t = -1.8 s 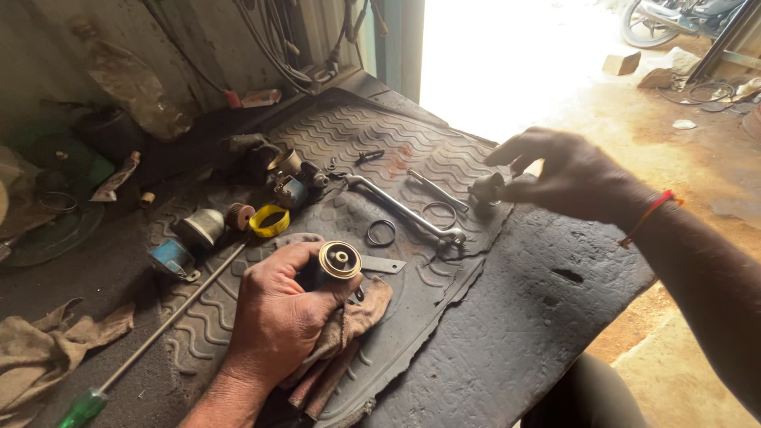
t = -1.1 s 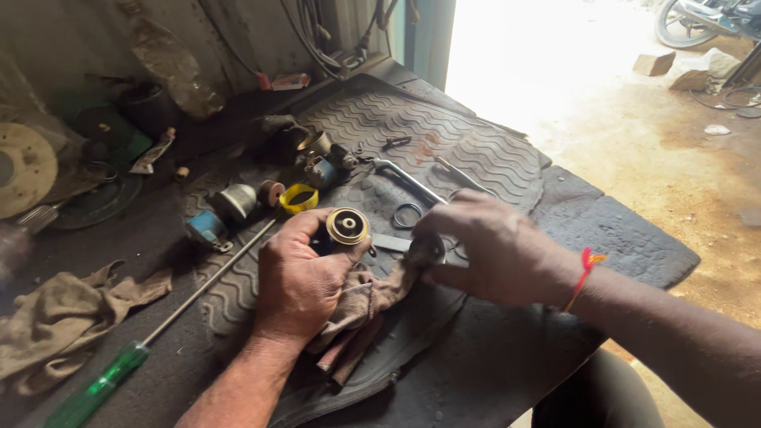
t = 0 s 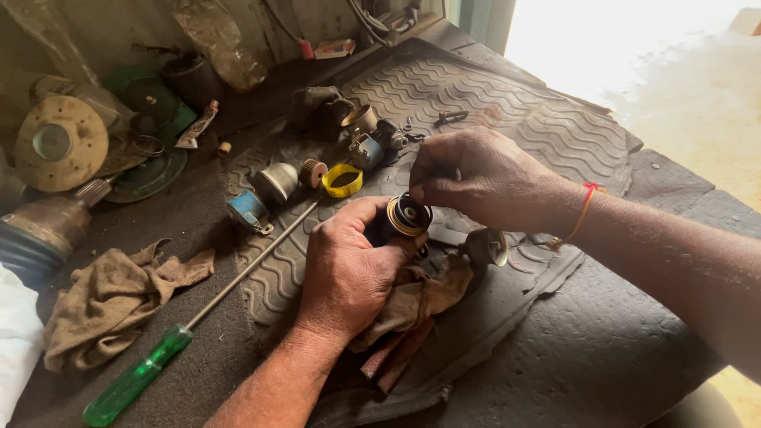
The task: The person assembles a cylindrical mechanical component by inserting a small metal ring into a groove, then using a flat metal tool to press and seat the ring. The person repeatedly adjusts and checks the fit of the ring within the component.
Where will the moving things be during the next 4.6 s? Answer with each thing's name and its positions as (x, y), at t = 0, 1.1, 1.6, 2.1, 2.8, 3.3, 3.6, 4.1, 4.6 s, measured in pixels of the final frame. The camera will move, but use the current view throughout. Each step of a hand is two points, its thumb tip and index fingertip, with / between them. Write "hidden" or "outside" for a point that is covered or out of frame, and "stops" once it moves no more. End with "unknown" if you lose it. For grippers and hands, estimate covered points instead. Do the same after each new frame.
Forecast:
left hand: (420, 237)/(412, 211) (430, 233)/(398, 185) (402, 236)/(394, 184) (385, 231)/(402, 193) (381, 224)/(402, 203) (387, 196)/(402, 231) (383, 187)/(410, 215) (424, 237)/(413, 183) (415, 223)/(401, 181)
right hand: (415, 194)/(420, 192) (411, 206)/(414, 203) (418, 202)/(413, 201) (414, 201)/(408, 205) (410, 200)/(417, 214) (417, 196)/(416, 211) (429, 207)/(402, 187) (430, 224)/(411, 192) (443, 210)/(425, 184)

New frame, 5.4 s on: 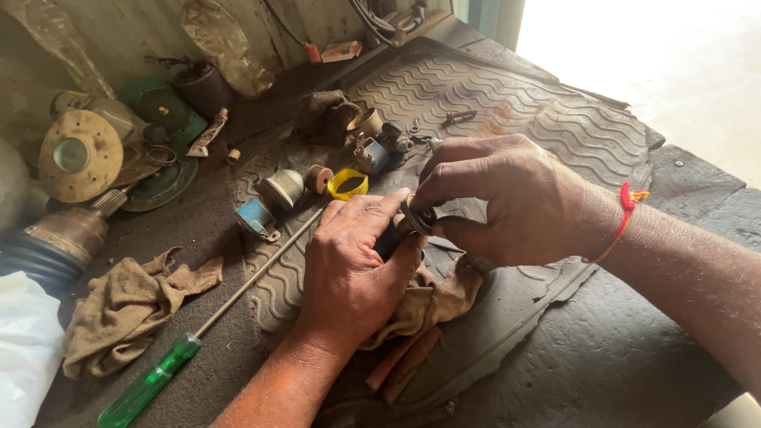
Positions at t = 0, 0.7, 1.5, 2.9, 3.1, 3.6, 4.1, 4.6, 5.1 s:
black cylindrical housing with brass rim: (404, 225) (407, 226) (387, 216) (392, 216) (390, 216) (391, 219) (400, 216) stops
thin dark sealing ring: (419, 216) (421, 218) (393, 206) (398, 208) (396, 210) (396, 216) stops
left hand: (420, 239)/(404, 190) (421, 237)/(406, 191) (412, 229)/(401, 206) (412, 232)/(406, 202) (409, 234)/(402, 197) (407, 237)/(404, 204) (407, 234)/(405, 190) (376, 227)/(398, 209) (378, 219)/(403, 207)
right hand: (444, 227)/(416, 209) (443, 225)/(421, 205) (439, 223)/(418, 209) (444, 216)/(424, 203) (446, 218)/(424, 204) (443, 229)/(420, 211) (430, 206)/(416, 197) stops

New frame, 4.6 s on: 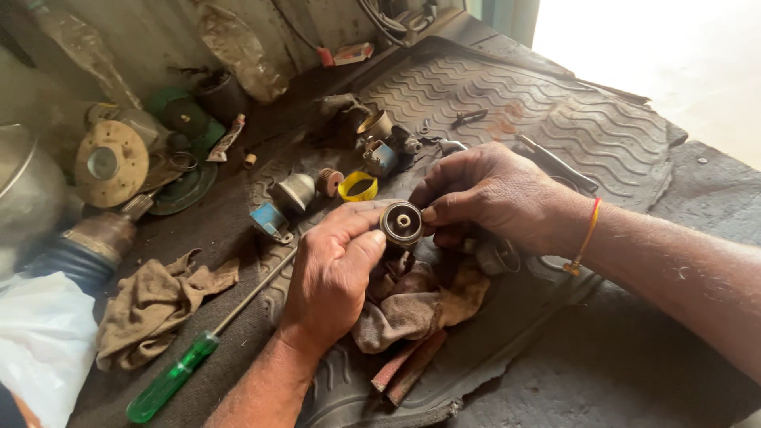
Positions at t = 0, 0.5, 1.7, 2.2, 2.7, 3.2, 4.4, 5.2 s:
left hand: (377, 235)/(399, 216) (379, 226)/(404, 214) (396, 209)/(406, 211) (398, 204)/(409, 211) (401, 201)/(407, 216) (397, 200)/(397, 231) (425, 246)/(414, 218) (422, 246)/(411, 224)
right hand: (427, 212)/(415, 208) (429, 212)/(416, 208) (425, 208)/(427, 211) (422, 207)/(419, 212) (418, 206)/(418, 212) (418, 205)/(417, 207) (419, 202)/(417, 207) (450, 251)/(434, 203)

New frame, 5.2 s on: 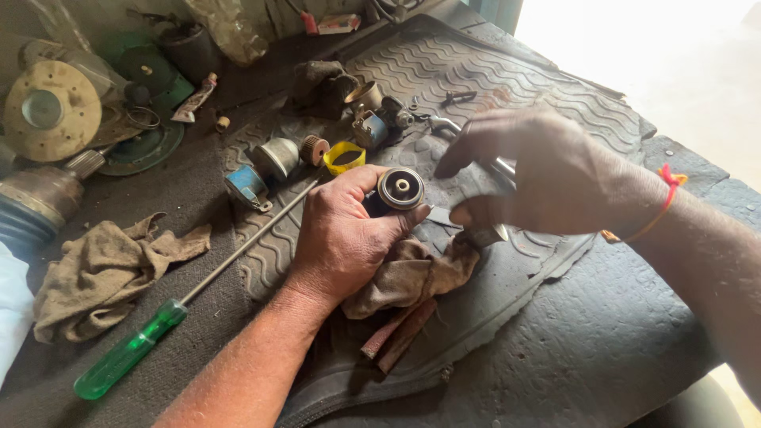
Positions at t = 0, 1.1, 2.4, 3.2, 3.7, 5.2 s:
domed metal cap with bolt: (485, 232) (456, 147) (414, 178) (415, 186) (416, 190) (424, 189)
left hand: (424, 210)/(412, 188) (422, 211)/(405, 189) (414, 208)/(385, 198) (412, 202)/(386, 197) (410, 208)/(387, 194) (442, 213)/(417, 171)
right hand: (452, 215)/(436, 168) (473, 118)/(448, 145) (429, 178)/(417, 151) (422, 193)/(413, 158) (424, 206)/(416, 164) (451, 174)/(450, 163)

